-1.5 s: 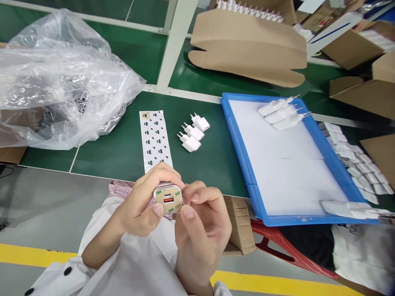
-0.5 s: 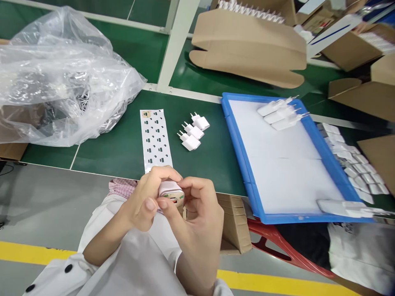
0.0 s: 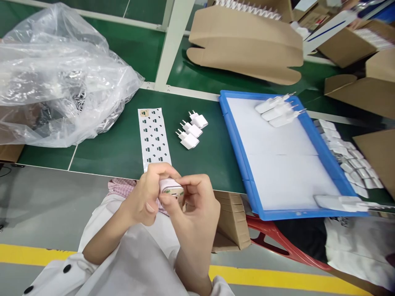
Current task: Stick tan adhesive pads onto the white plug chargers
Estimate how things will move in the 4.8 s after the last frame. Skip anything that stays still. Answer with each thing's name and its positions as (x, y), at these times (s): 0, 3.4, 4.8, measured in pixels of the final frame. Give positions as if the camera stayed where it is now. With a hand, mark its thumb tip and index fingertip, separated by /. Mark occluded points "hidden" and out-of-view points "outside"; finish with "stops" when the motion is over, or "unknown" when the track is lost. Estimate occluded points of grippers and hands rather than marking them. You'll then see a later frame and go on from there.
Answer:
white plug charger with tan pad: (171, 191) (175, 203) (206, 196)
left hand: (152, 214)/(168, 173) (138, 219)/(171, 183) unknown
right hand: (163, 184)/(174, 189) (202, 204)/(187, 207) (210, 182)/(180, 165)

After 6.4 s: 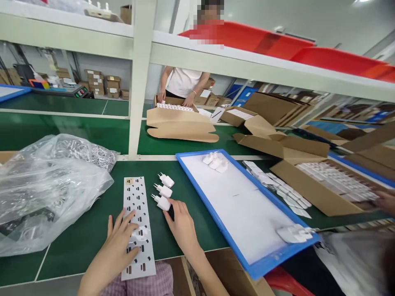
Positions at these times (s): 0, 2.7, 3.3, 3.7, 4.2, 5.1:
white plug charger: (164, 203) hidden (109, 202) (108, 273) outside outside
tan adhesive pad: (129, 182) (129, 195) (135, 195) (139, 250) (142, 275) outside
white adhesive backing sheet: (137, 226) (132, 215) stops
right hand: (166, 207)/(163, 200) (131, 189)/(138, 191) (142, 187)/(143, 194) (153, 241)/(151, 253) (151, 262)/(152, 276) outside

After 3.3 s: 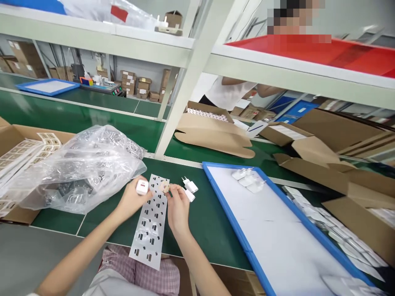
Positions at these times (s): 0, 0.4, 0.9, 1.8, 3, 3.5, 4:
white plug charger: (142, 187) (145, 242) (147, 263) (165, 281) (169, 283) stops
tan adhesive pad: (164, 187) (178, 230) (182, 250) (173, 280) (173, 273) (171, 271) (171, 269)
left hand: (155, 190)/(148, 189) (167, 235)/(156, 232) (164, 251)/(161, 251) outside/(179, 275) outside/(181, 277) outside/(181, 275) outside/(180, 276)
right hand: (171, 182)/(169, 189) (185, 229)/(180, 240) (180, 247)/(182, 258) (179, 276)/outside (181, 276)/outside (179, 275)/outside (178, 276)/outside

